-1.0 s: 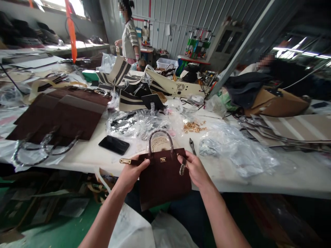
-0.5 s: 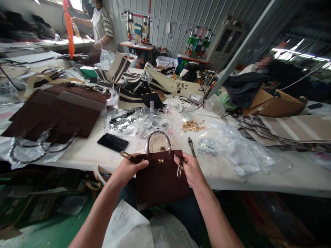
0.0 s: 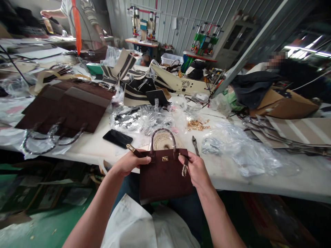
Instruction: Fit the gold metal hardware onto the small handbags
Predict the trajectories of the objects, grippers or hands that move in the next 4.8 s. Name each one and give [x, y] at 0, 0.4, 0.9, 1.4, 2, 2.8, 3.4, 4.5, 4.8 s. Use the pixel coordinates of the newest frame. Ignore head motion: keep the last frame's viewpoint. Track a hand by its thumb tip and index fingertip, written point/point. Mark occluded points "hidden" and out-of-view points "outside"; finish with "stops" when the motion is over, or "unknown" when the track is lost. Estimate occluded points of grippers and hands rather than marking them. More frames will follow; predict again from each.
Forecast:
small brown handbag body with beige lining: [166, 175] [166, 173] [166, 171] [177, 165] [259, 223] [171, 190] [156, 179] [168, 167] [167, 160]
left hand: [152, 160]/[150, 159] [153, 158]/[153, 155] [152, 153]/[154, 154] [164, 155]/[167, 154] unknown
right hand: [178, 156]/[177, 150] [179, 152]/[176, 148] [178, 162]/[182, 144] [149, 171]/[165, 151] [286, 197]/[291, 183] [239, 153]/[229, 139] [182, 169]/[180, 161] [183, 149]/[183, 148] [182, 143]/[183, 143]

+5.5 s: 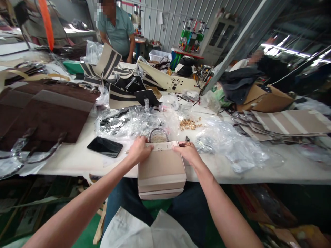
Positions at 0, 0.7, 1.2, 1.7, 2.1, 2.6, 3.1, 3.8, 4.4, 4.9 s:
left hand: [152, 146]/[148, 143] [152, 146]/[149, 142] [150, 148]/[146, 146] [147, 151]/[146, 147] [145, 150]/[144, 147] [146, 150]/[145, 147] [147, 147]/[146, 140] [167, 151]/[165, 146] [166, 147]/[165, 146] [156, 140]/[157, 135]

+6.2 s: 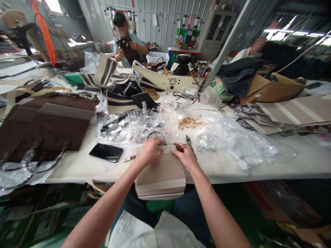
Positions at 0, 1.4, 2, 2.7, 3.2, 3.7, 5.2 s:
left hand: [160, 149]/[165, 144] [157, 150]/[166, 141] [164, 149]/[166, 139] [170, 148]/[171, 143] [170, 148]/[172, 144] [170, 148]/[172, 145] [172, 148]/[171, 145]

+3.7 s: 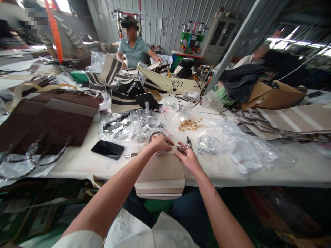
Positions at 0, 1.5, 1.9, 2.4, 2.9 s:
left hand: [171, 149]/[173, 145] [173, 149]/[172, 146] [168, 144]/[170, 139] [162, 149]/[159, 148] [159, 154]/[160, 150]

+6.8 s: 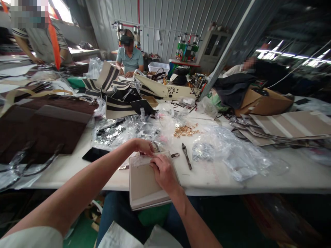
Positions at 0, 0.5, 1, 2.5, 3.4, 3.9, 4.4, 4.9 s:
right hand: [152, 163]/[151, 165] [153, 162]/[152, 161] [153, 163]/[152, 158] [153, 165]/[150, 163] [154, 164]/[155, 155] [154, 164]/[154, 156] [217, 145]/[215, 139] [204, 150]/[205, 150]

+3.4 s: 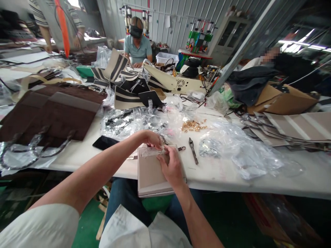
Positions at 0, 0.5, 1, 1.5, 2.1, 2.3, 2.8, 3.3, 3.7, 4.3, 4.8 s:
small silver metal backing plate: hidden hidden hidden hidden hidden hidden [214, 141] [216, 146] [197, 144] hidden hidden
right hand: [162, 155]/[164, 147] [162, 155]/[163, 147] [229, 141]/[227, 135] [212, 146]/[213, 146] [211, 146]/[208, 142] [209, 144]/[207, 141] [213, 141]/[213, 142] [218, 141]/[217, 144] [199, 145]/[198, 144] [164, 150]/[159, 153] [163, 150]/[160, 152]

